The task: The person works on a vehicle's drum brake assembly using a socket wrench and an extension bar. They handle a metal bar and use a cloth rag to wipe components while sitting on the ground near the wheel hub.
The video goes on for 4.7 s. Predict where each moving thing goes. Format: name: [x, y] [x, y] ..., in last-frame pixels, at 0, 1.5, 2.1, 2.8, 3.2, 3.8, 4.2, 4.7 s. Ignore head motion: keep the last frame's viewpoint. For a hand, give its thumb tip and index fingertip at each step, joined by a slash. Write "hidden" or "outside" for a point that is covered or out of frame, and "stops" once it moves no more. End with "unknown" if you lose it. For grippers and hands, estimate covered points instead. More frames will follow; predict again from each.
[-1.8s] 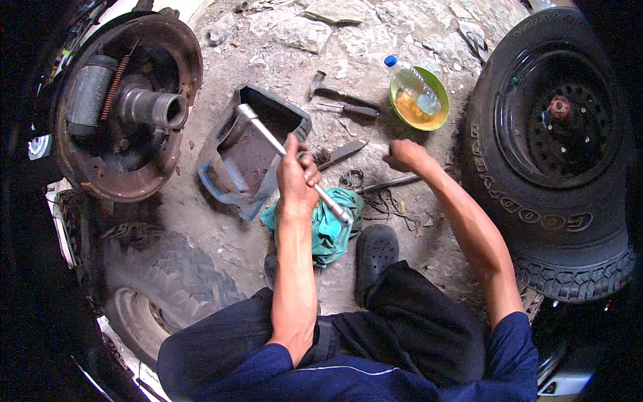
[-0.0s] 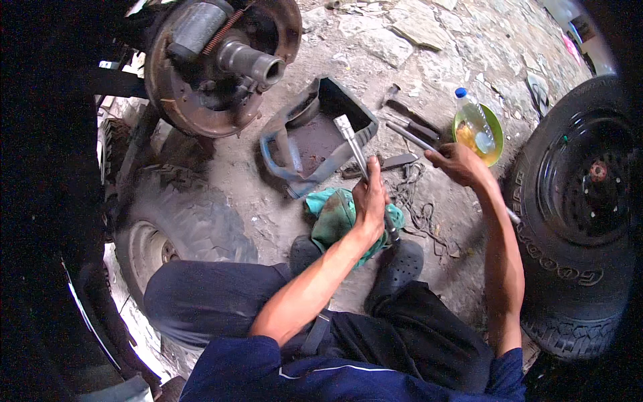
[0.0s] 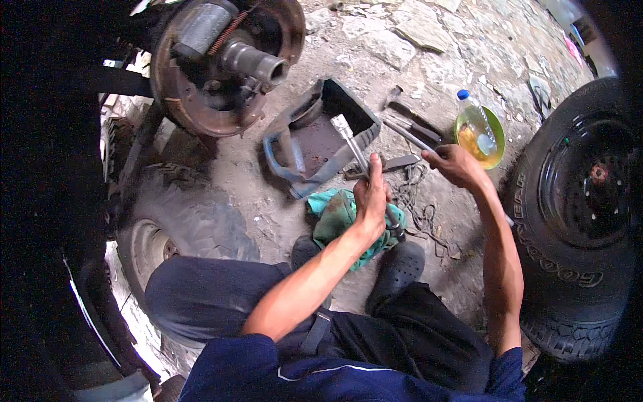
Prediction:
chrome socket wrench with extension shaft: [366, 176] [313, 129] [319, 116] [314, 122] [313, 125] [325, 116] [323, 122] [327, 118]
long steel bar: [451, 165] [385, 182] [405, 149] [379, 165] [396, 168] [431, 144] [415, 162] [416, 144]
left hand: [372, 157]/[379, 183] [292, 103]/[317, 117] [288, 91]/[322, 101] [304, 93]/[318, 103] [307, 96]/[310, 115] [319, 97]/[325, 109] [309, 97]/[314, 110] [324, 95]/[334, 106]
right hand: [424, 155]/[441, 167] [376, 185]/[376, 190] [388, 165]/[391, 159] [375, 172]/[385, 164] [371, 176]/[375, 167] [404, 165]/[408, 146] [388, 181]/[398, 156] [385, 165]/[397, 150]

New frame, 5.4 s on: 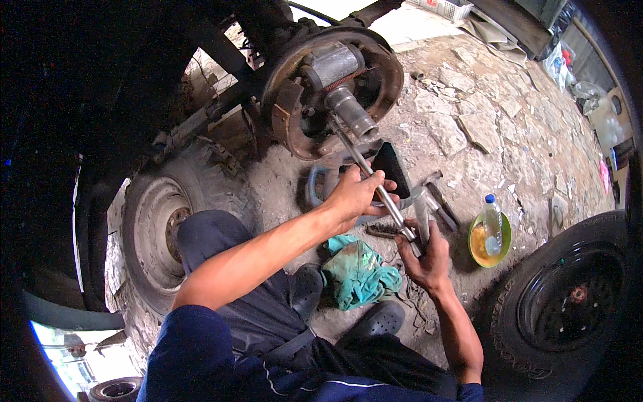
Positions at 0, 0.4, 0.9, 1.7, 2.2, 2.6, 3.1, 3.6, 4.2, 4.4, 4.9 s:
long steel bar: [424, 233] [439, 217] [422, 218] [460, 232] [455, 236] [456, 222] [457, 211] [449, 214] [429, 221] stops
left hand: [383, 170]/[378, 167] [384, 166]/[381, 165] [397, 190]/[398, 196] [399, 196]/[404, 208] [398, 195]/[403, 206] [398, 194]/[402, 204] [399, 196]/[401, 205] [397, 198]/[397, 205] [404, 194]/[407, 206] [405, 193]/[407, 207] [406, 199]/[403, 212]
right hand: [404, 236]/[415, 223] [410, 226]/[418, 217] [401, 226]/[406, 214] [439, 230]/[448, 224] [431, 241]/[453, 234] [437, 226]/[455, 223] [432, 207]/[459, 211] [430, 202]/[452, 213] [416, 212]/[431, 220] [422, 206]/[434, 220] [419, 210]/[432, 224]

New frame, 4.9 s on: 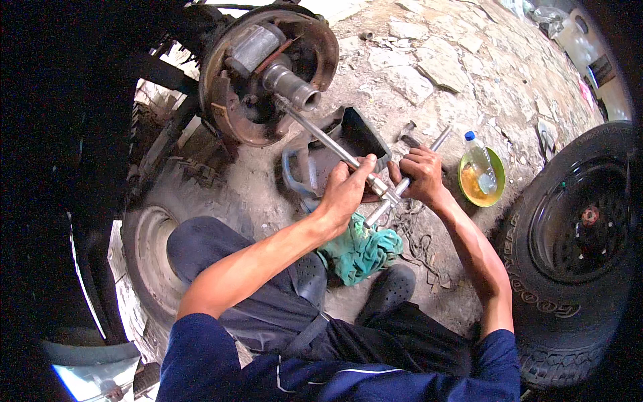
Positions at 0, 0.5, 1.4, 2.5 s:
long steel bar: [411, 177] [409, 178] [414, 211] [337, 261]
left hand: [372, 156]/[374, 171] [345, 164]/[368, 176] [365, 153]/[378, 168] [395, 195]/[389, 194]
right hand: [394, 165]/[411, 176] [398, 164]/[414, 170] [407, 169]/[412, 178] [286, 289]/[285, 282]

